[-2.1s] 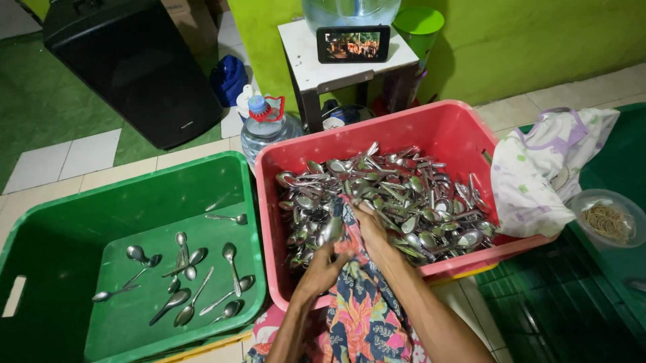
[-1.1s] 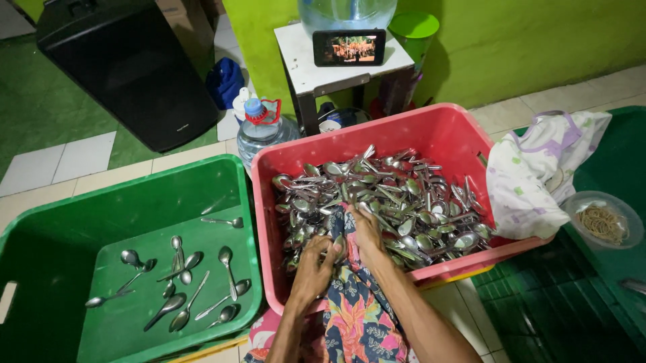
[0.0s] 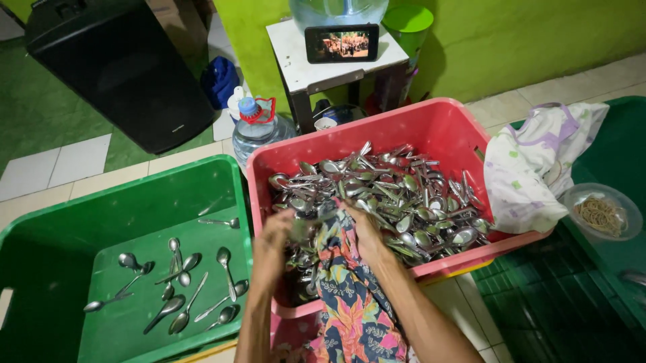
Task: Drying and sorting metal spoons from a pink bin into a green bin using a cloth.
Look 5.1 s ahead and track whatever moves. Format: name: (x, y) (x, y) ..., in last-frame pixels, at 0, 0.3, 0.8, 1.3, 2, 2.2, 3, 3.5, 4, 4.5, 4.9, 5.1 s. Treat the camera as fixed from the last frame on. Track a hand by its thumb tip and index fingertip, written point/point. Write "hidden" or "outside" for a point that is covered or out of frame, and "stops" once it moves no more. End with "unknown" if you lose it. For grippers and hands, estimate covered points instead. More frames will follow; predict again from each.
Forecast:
floral cloth: (351, 292) (352, 293) (351, 292) (352, 310) (350, 307) (354, 293) (365, 301) (350, 312) (355, 321) (350, 301) (349, 295) (352, 304)
large metal spoon: (308, 224) (297, 192) (290, 197) (326, 234) (319, 235) (321, 221) (340, 198) (310, 222) (278, 241) (247, 260) (223, 275) (223, 275)
left hand: (284, 225)/(292, 230) (292, 194)/(295, 187) (293, 217)/(305, 215) (323, 246)/(329, 261) (310, 245)/(314, 249) (305, 245)/(313, 253) (353, 266)/(346, 278) (289, 195)/(298, 190) (284, 184)/(301, 186) (161, 238)/(149, 242) (252, 206)/(240, 195) (312, 203)/(301, 199)
right hand: (341, 203)/(336, 204) (334, 206)/(331, 209) (348, 206)/(346, 213) (331, 206)/(322, 199) (331, 207)/(332, 199) (359, 199)/(353, 196) (334, 206)/(325, 205) (315, 233)/(323, 243) (319, 237)/(319, 224) (344, 211)/(340, 195) (340, 213)/(336, 205) (326, 222)/(322, 224)

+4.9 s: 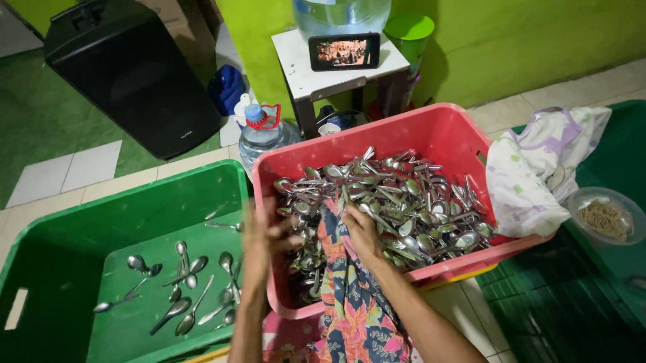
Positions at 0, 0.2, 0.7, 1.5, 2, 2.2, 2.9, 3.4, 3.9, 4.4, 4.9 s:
floral cloth: (353, 297) (356, 306) (356, 319) (353, 272) (341, 256) (337, 267) (388, 260) (372, 304) stops
small metal spoon: hidden hidden hidden hidden hidden hidden hidden hidden hidden (306, 204) (315, 216)
left hand: (258, 209)/(246, 199) (315, 206)/(305, 202) (331, 220)/(313, 212) (308, 227)/(317, 239) (296, 230)/(315, 221) (310, 223)/(331, 215) (365, 246)/(372, 243) (311, 210)/(303, 209) (320, 205)/(306, 208) (298, 204)/(291, 200) (313, 236)/(324, 239)
right hand: (343, 216)/(340, 208) (330, 224)/(326, 227) (331, 227)/(325, 222) (371, 200)/(371, 199) (399, 190)/(400, 175) (388, 200)/(352, 188) (388, 196)/(362, 188) (343, 223)/(344, 217) (338, 237)/(342, 220) (348, 223)/(353, 207) (353, 215)/(351, 202)

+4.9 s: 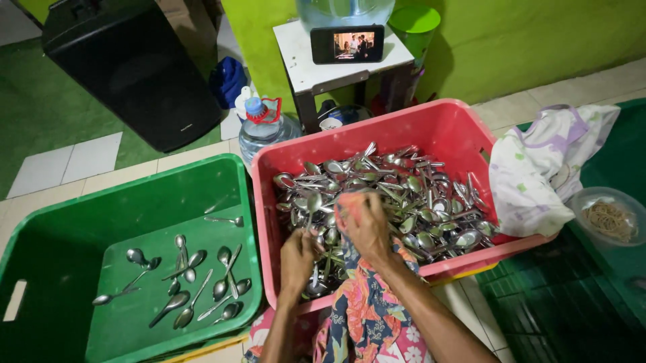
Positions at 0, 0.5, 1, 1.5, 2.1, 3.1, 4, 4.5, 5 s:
floral cloth: (363, 302) (357, 307) (358, 304) (359, 287) (358, 294) (356, 303) (355, 295) (351, 303) (355, 291)
small metal spoon: (311, 215) (314, 244) (325, 237) hidden hidden hidden (332, 205) (310, 230) (318, 227)
left hand: (308, 236)/(319, 238) (317, 252)/(322, 254) (325, 255)/(329, 257) (334, 254)/(342, 263) (332, 248)/(341, 257) (323, 239)/(325, 240) (308, 233)/(302, 221) (303, 224)/(306, 219) (301, 232)/(305, 228)
right hand: (350, 214)/(348, 200) (325, 229)/(322, 222) (341, 211)/(340, 205) (353, 200)/(343, 195) (333, 216)/(334, 202) (321, 222)/(325, 235) (332, 217)/(327, 223) (318, 243)/(329, 251) (334, 215)/(339, 212)

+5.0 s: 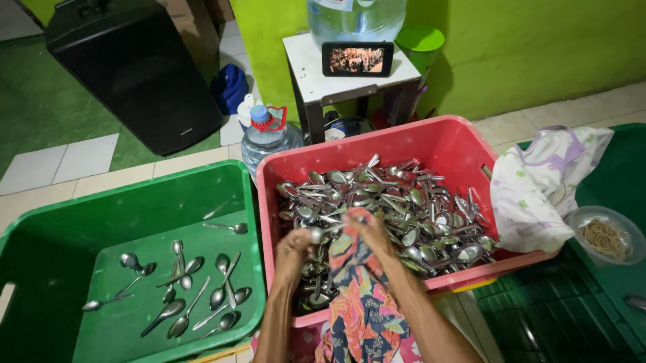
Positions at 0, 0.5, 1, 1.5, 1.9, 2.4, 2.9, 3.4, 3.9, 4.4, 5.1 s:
floral cloth: (359, 297) (359, 313) (360, 297) (359, 300) (358, 308) (360, 295) (357, 315) (355, 316) (355, 313) (355, 315) (358, 306)
small metal spoon: (325, 232) (328, 235) (331, 238) (334, 242) (321, 245) (324, 224) (315, 219) (301, 227) (287, 234) (290, 229) (304, 227)
left hand: (308, 236)/(312, 233) (319, 243)/(324, 243) (324, 245)/(328, 241) (336, 253)/(340, 257) (313, 243)/(315, 244) (316, 241)/(320, 244) (303, 240)/(317, 236) (301, 238)/(313, 232) (302, 241)/(308, 241) (309, 238)/(310, 235) (302, 246)/(312, 250)
right hand: (341, 221)/(346, 218) (322, 233)/(328, 233) (354, 204)/(346, 209) (346, 210)/(351, 228) (332, 225)/(326, 223) (353, 208)/(341, 205) (316, 249)/(319, 235) (325, 241)/(328, 233) (315, 241)/(328, 229) (325, 245)/(325, 237) (347, 208)/(344, 203)

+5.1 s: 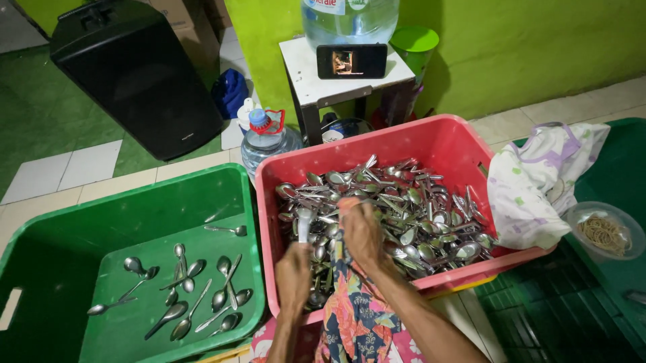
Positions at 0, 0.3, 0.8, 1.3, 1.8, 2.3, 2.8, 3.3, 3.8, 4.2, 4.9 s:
floral cloth: (357, 308) (358, 305) (356, 302) (360, 293) (355, 303) (358, 317) (357, 306) (361, 307) (361, 304) (357, 300) (356, 308)
small metal spoon: (304, 230) (229, 255) (248, 274) stops
metal spoon: hidden hidden hidden hidden (311, 227) (326, 241) (334, 225) (332, 232) (334, 244) (336, 236) (316, 218)
left hand: (301, 248)/(312, 252) (228, 249)/(241, 235) (303, 232)/(299, 229) (309, 215)/(306, 217) (309, 242)/(313, 244) (319, 248)/(323, 253) (319, 251)/(326, 254) (321, 253)/(326, 254) (337, 258)/(329, 250) (329, 248)/(331, 242) (311, 242)/(314, 242)
right hand: (345, 210)/(342, 205) (354, 211)/(356, 214) (352, 209)/(357, 217) (347, 212)/(351, 219) (343, 214)/(351, 214) (333, 225)/(339, 224) (349, 203)/(344, 221) (341, 221)/(339, 213) (341, 219)/(339, 219) (344, 216)/(346, 212) (321, 236)/(309, 233)

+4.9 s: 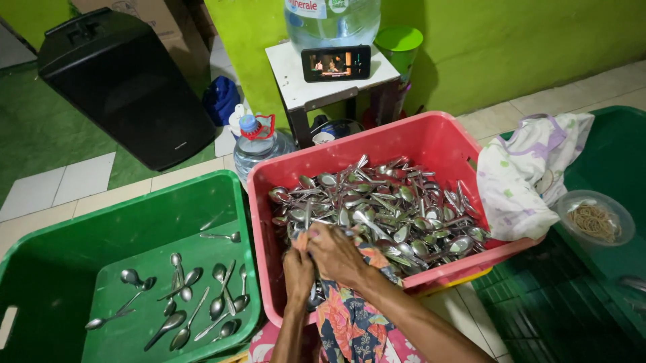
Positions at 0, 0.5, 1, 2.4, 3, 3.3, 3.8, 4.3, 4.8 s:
floral cloth: (349, 311) (353, 298) (349, 315) (350, 317) (349, 310) (349, 312) (349, 317) (351, 321) (346, 300)
metal spoon: (307, 222) (320, 234) (305, 249) (290, 231) (292, 235) (287, 233) (281, 235) (284, 242) (293, 223)
left hand: (302, 247)/(307, 247) (306, 248)/(315, 251) (310, 257)/(306, 246) (294, 249)/(300, 244) (295, 244)/(308, 235) (299, 245)/(310, 233) (287, 247)/(301, 239) (302, 246)/(306, 233) (304, 246)/(311, 252)
right hand: (311, 240)/(300, 238) (354, 210)/(357, 205) (311, 245)/(313, 242) (309, 250)/(308, 238) (312, 243)/(313, 229) (308, 251)/(306, 237) (303, 259)/(301, 243) (320, 250)/(316, 242) (324, 230)/(314, 224)

